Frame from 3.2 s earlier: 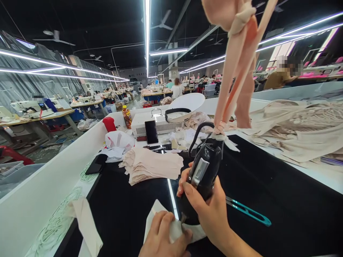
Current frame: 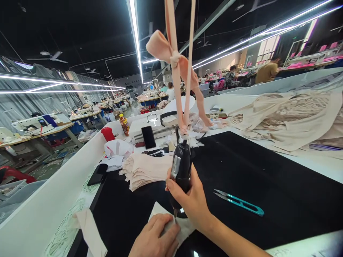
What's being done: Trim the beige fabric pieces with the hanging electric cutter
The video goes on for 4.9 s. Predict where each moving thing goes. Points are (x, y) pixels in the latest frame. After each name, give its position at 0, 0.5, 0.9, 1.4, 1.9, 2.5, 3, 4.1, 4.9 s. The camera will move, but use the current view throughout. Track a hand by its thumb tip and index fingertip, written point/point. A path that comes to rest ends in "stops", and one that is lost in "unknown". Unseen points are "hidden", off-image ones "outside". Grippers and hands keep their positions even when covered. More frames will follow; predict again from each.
black electric cutter: (182, 170) (203, 159) (226, 142) stops
beige fabric piece: (170, 227) (175, 232) (175, 230) (171, 221) (160, 227) (147, 230) (148, 235) (153, 237) (157, 235)
left hand: (174, 233)/(179, 227) (167, 218)/(175, 216) (180, 211)/(179, 213) (173, 190)/(166, 188) (150, 194)/(159, 212) (143, 200)/(152, 204) (141, 205)/(146, 218) (148, 212)/(148, 219) (152, 236)/(151, 233)
right hand: (167, 177)/(172, 170) (177, 169)/(183, 158) (219, 178)/(220, 175) (174, 208)/(170, 215) (161, 212)/(153, 202) (153, 219)/(148, 207) (146, 217)/(149, 223) (147, 213)/(151, 223) (156, 203)/(158, 210)

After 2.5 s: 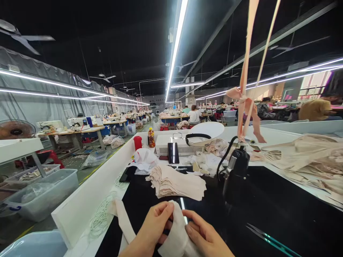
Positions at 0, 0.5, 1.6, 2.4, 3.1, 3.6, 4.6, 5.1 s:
beige fabric piece: (176, 234) (178, 238) (182, 243) (184, 244) (181, 245) (172, 235) (191, 239) (193, 239)
left hand: (177, 203)/(179, 214) (177, 205)/(174, 224) (181, 215)/(174, 227) (183, 240)/(177, 242) (180, 221)/(177, 231) (172, 204)/(169, 213) (149, 225)/(154, 231) outside
right hand: (186, 224)/(174, 215) (178, 220)/(176, 230) (179, 217)/(177, 231) (186, 212)/(184, 222) (185, 214)/(177, 226) (179, 252)/(176, 249) (231, 255)/(211, 251) unknown

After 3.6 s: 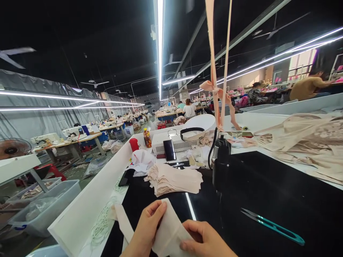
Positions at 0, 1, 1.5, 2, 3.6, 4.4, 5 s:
beige fabric piece: (171, 231) (192, 232) (193, 232) (175, 206) hidden hidden hidden
beige fabric piece: (123, 223) (123, 223) (123, 223) (123, 223) (131, 231) (169, 224) (168, 233)
left hand: (168, 202)/(168, 210) (149, 225)/(155, 231) outside (157, 185)/(148, 188) (137, 208)/(129, 215) (165, 220)/(165, 220) (169, 215)/(163, 219)
right hand: (179, 247)/(177, 244) (229, 242)/(210, 241) unknown

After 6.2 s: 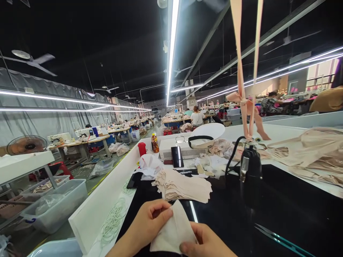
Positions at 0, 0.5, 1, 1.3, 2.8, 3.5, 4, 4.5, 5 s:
black electric cutter: (251, 171) (251, 171) (251, 171) (251, 171) (251, 171) (251, 171) (251, 171) (251, 171) (240, 172)
beige fabric piece: (174, 231) (174, 221) (168, 218) (168, 223) (184, 241) (187, 240) (187, 240) (187, 237) (189, 236)
left hand: (177, 211)/(175, 221) (167, 204)/(170, 213) (162, 194)/(164, 202) (162, 197)/(164, 208) (197, 256)/outside outside outside outside outside/(212, 256)
right hand: (179, 251)/(174, 243) (181, 230)/(183, 231) (183, 212)/(185, 219) (182, 231)/(190, 233) (209, 217)/(192, 212) (252, 223)/(248, 223) outside outside (228, 177)/(238, 174)

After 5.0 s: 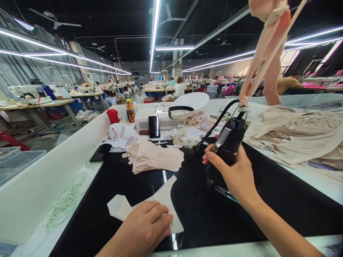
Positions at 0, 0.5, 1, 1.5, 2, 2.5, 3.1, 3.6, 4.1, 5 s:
black electric cutter: (228, 148) (215, 180) (211, 179) (211, 181) (211, 180) (212, 181) (211, 180) (211, 180) (209, 181) (208, 179)
left hand: (171, 228)/(174, 218) (178, 239)/(180, 224) (179, 240)/(181, 224) (179, 239)/(180, 221) (180, 240)/(179, 222) (181, 240)/(181, 222) (180, 242)/(180, 223) (180, 241)/(181, 223) (179, 240)/(180, 222) (178, 239)/(180, 222)
right hand: (205, 150)/(214, 146) (203, 198)/(204, 175) (200, 196)/(203, 175) (198, 195)/(202, 175) (198, 192)/(202, 173) (195, 191)/(201, 173) (193, 190)/(200, 172) (194, 188)/(200, 174) (192, 189)/(199, 175) (191, 184)/(198, 173)

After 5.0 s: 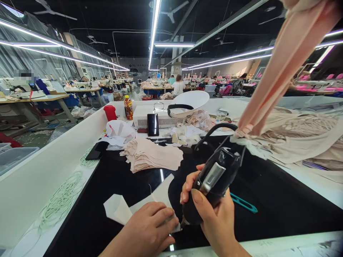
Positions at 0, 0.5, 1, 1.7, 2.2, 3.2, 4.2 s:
black electric cutter: (213, 181) (222, 172) (215, 156) (207, 155) (206, 157) (210, 157) (208, 161)
beige fabric piece: (151, 205) (149, 210) (146, 212) (145, 209) (146, 209) (145, 210) (139, 217)
left hand: (176, 238)/(178, 222) (171, 243)/(174, 233) (173, 224)/(175, 212) (177, 215)/(176, 201) (180, 215)/(176, 201) (181, 217)/(178, 202) (167, 214)/(173, 213)
right hand: (193, 185)/(199, 173) (203, 178)/(207, 165) (195, 159)/(201, 158) (188, 159)/(195, 156) (186, 160)/(193, 158) (189, 162)/(195, 158) (187, 164)/(198, 155)

